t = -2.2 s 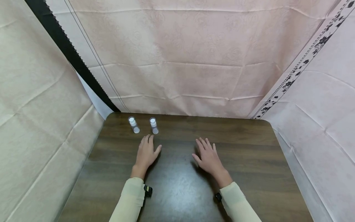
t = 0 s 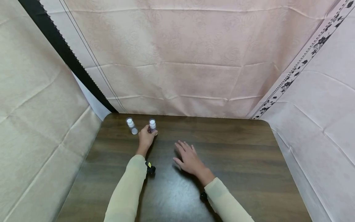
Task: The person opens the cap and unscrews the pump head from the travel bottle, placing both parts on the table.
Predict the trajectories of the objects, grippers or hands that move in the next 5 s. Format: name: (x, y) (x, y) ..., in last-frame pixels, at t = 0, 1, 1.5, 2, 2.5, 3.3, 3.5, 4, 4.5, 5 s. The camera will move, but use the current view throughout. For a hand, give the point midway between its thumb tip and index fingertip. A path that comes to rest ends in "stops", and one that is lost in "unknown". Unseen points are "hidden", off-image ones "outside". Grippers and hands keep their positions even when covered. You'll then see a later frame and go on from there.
small clear travel bottle: (153, 129) (160, 131) (166, 132) (171, 134) (179, 138) (185, 143) (186, 144) (188, 145) stops
clear plastic cap: (152, 123) (164, 123) (171, 124) (181, 128) (190, 135) (196, 143) (197, 143) (199, 143) (199, 144) (201, 145)
white pump head: (153, 124) (163, 125) (171, 126) (179, 129) (188, 136) (194, 143) (195, 143) (196, 144) stops
left hand: (154, 128) (162, 130) (167, 131) (173, 133) (180, 137) (184, 141) (185, 142) (187, 143) stops
right hand: (173, 151) (191, 143) (197, 141) (200, 139) (200, 137) (192, 141) (193, 142) (195, 143) stops

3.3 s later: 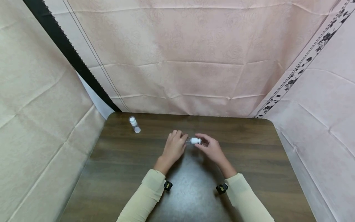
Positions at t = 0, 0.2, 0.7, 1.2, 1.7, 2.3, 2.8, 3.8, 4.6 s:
small clear travel bottle: (186, 142) (188, 143) (190, 143) (191, 144) (191, 145) (192, 146) (186, 146) (184, 142) (185, 140)
clear plastic cap: (198, 141) (199, 141) (200, 142) (201, 143) (202, 144) (203, 146) (206, 146) (209, 144) (212, 148)
white pump head: (196, 141) (197, 141) (198, 142) (199, 143) (200, 144) (201, 146) (194, 145) (193, 138) (192, 135)
left hand: (186, 140) (187, 141) (189, 142) (189, 142) (190, 144) (191, 145) (187, 145) (186, 142) (187, 140)
right hand: (194, 140) (195, 141) (196, 142) (197, 142) (197, 144) (200, 145) (204, 146) (208, 144) (210, 149)

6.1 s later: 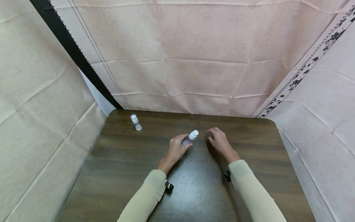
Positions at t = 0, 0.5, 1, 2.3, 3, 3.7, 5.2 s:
small clear travel bottle: (186, 141) (186, 142) (186, 142) (188, 143) (191, 146) (195, 148) (196, 150)
white pump head: (194, 135) (192, 135) (192, 135) (196, 139) (201, 144) (204, 148) (205, 149)
left hand: (189, 140) (188, 141) (188, 141) (190, 143) (192, 145) (193, 146) (196, 149)
right hand: (206, 135) (205, 135) (204, 134) (210, 135) (206, 142) (201, 144) (202, 150)

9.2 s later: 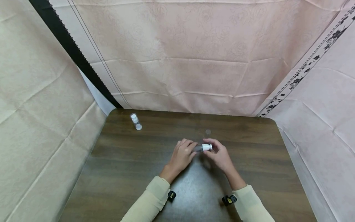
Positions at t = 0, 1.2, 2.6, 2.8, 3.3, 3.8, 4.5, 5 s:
small clear travel bottle: (197, 149) (197, 149) (194, 148) (194, 148) (192, 147) (192, 147) (191, 147) (190, 143)
white pump head: (207, 147) (207, 147) (223, 134) stops
left hand: (196, 148) (197, 149) (194, 148) (193, 148) (192, 147) (191, 147) (190, 147) (189, 143)
right hand: (202, 145) (203, 146) (222, 133) (222, 132) (221, 132) (222, 133) stops

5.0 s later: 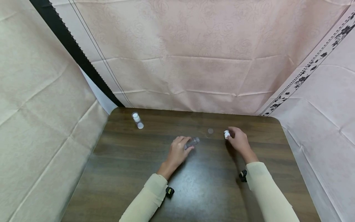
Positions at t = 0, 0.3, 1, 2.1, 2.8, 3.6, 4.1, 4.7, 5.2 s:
small clear travel bottle: (192, 143) (191, 137) (191, 129) stops
left hand: (191, 143) (191, 137) (192, 129) (191, 128) (183, 130) (164, 132) (145, 133) (132, 128) (135, 122)
right hand: (227, 132) (230, 132) (221, 144) (213, 156) (217, 149) (205, 145) (193, 147) (181, 148) (172, 151)

